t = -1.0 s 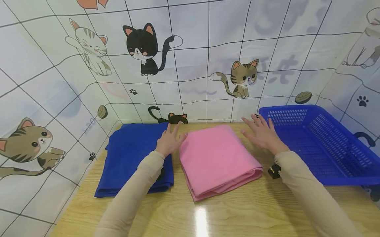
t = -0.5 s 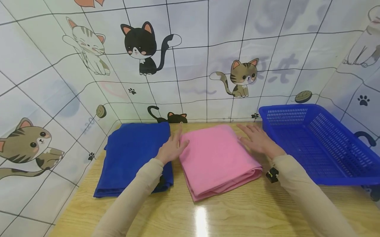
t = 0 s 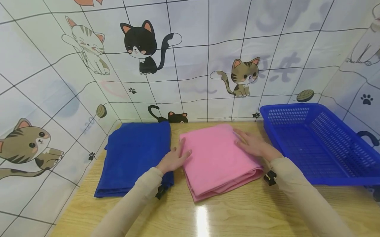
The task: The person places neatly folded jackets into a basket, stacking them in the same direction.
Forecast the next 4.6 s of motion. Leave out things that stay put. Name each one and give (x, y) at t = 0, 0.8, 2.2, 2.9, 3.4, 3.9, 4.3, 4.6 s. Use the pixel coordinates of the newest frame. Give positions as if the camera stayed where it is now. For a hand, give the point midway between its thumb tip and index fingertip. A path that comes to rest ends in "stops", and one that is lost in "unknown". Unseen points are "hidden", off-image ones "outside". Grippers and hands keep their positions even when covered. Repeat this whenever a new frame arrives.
folded pink jacket: (218, 160) (216, 159) (211, 159) (216, 153) (225, 149) (232, 143) (237, 139) (245, 136)
left hand: (190, 145) (192, 150) (188, 149) (190, 142) (198, 138) (202, 132) (208, 129) (215, 127)
right hand: (237, 134) (233, 143) (235, 145) (241, 138) (251, 134) (260, 128) (267, 126) (277, 124)

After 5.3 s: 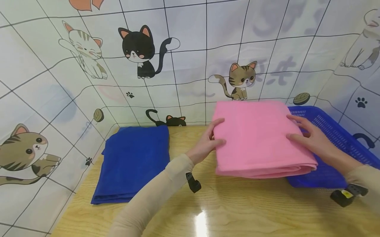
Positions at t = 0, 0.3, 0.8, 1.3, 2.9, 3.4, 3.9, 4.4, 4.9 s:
folded pink jacket: (259, 138) (267, 134) (278, 133) (293, 134) (320, 139) (318, 143) (314, 147) stops
left hand: (227, 130) (234, 127) (245, 125) (262, 125) (295, 138) (294, 141) (281, 139) (265, 139) (244, 138)
right hand: (292, 124) (299, 122) (309, 120) (322, 120) (343, 122) unknown

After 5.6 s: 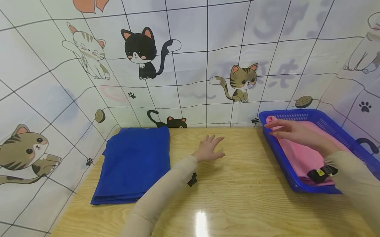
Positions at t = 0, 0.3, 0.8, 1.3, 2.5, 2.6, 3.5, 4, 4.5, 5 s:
left hand: (226, 145) (221, 147) (212, 147) (201, 147) (175, 149) (172, 148) (137, 148) (117, 150) (115, 155) (115, 157)
right hand: (271, 131) (266, 131) (256, 134) (247, 137) (219, 148) (217, 149) (199, 153) (193, 156) (182, 155) (165, 151)

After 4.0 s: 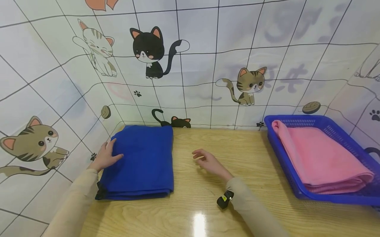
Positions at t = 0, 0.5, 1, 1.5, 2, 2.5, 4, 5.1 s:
folded blue jacket: (138, 161) (138, 161) (139, 161) (142, 162) (147, 166) (146, 166) (164, 167) (184, 161)
left hand: (121, 148) (119, 152) (119, 154) (118, 156) (122, 159) (123, 160) (138, 153) (159, 145)
right hand: (196, 157) (185, 155) (169, 151) (166, 149) (171, 151) (170, 150) (186, 147) (209, 145)

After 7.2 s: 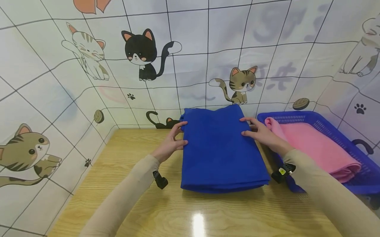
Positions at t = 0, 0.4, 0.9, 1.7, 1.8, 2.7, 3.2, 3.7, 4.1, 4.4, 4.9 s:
folded blue jacket: (220, 148) (230, 142) (251, 140) (293, 133) (296, 133) (327, 134) (313, 141) (312, 142) stops
left hand: (190, 132) (199, 125) (218, 120) (259, 112) (262, 112) (297, 119) (278, 134) (286, 142) (307, 175) (303, 183) (295, 179)
right hand: (243, 126) (255, 120) (274, 115) (314, 106) (318, 106) (350, 107) unknown

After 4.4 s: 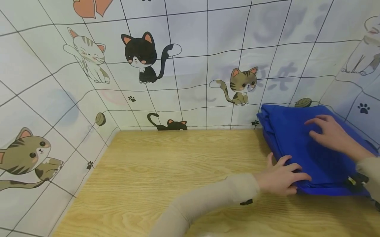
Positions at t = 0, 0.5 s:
left hand: (306, 186) (298, 182)
right hand: (311, 128) (299, 126)

